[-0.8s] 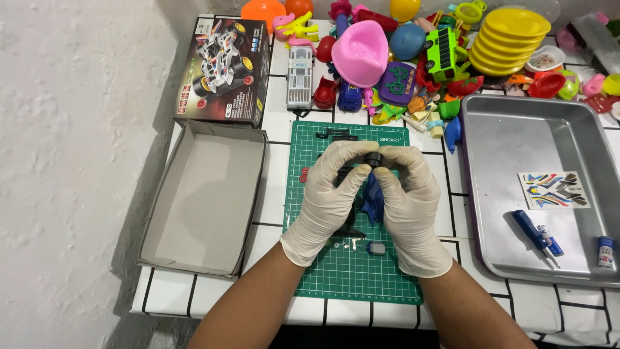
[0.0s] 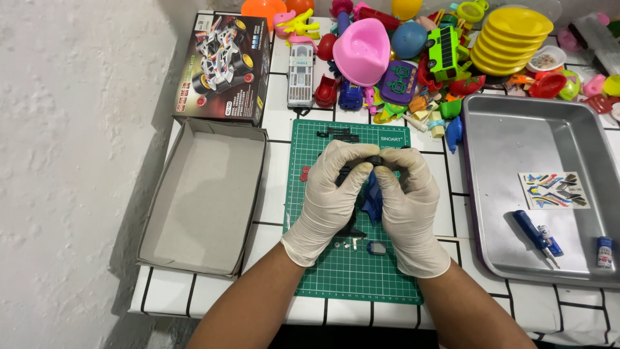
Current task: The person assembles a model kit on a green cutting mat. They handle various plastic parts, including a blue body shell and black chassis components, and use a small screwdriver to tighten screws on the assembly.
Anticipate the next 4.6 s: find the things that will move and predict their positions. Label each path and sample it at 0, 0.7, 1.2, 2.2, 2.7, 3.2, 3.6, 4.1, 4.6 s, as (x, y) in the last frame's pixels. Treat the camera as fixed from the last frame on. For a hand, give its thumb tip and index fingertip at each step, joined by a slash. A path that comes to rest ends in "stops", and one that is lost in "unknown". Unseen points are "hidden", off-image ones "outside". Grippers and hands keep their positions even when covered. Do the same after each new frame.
small black wheel: (374, 161) (374, 158) (371, 163) (379, 134) (376, 134) (372, 137) stops
small black wheel: hidden hidden hidden (380, 161) (380, 161) (389, 158) (393, 155) (377, 148) (380, 148)
left hand: (372, 161)/(372, 147) (371, 157)/(370, 142) (367, 154)/(367, 145) (346, 154)/(354, 138) stops
right hand: (377, 165)/(385, 157) (373, 162)/(382, 150) (367, 165)/(378, 146) (384, 138)/(381, 125) (386, 139)/(381, 127) (403, 155)/(403, 140) (404, 156)/(403, 144) (386, 149)/(384, 140) (390, 149)/(386, 145)

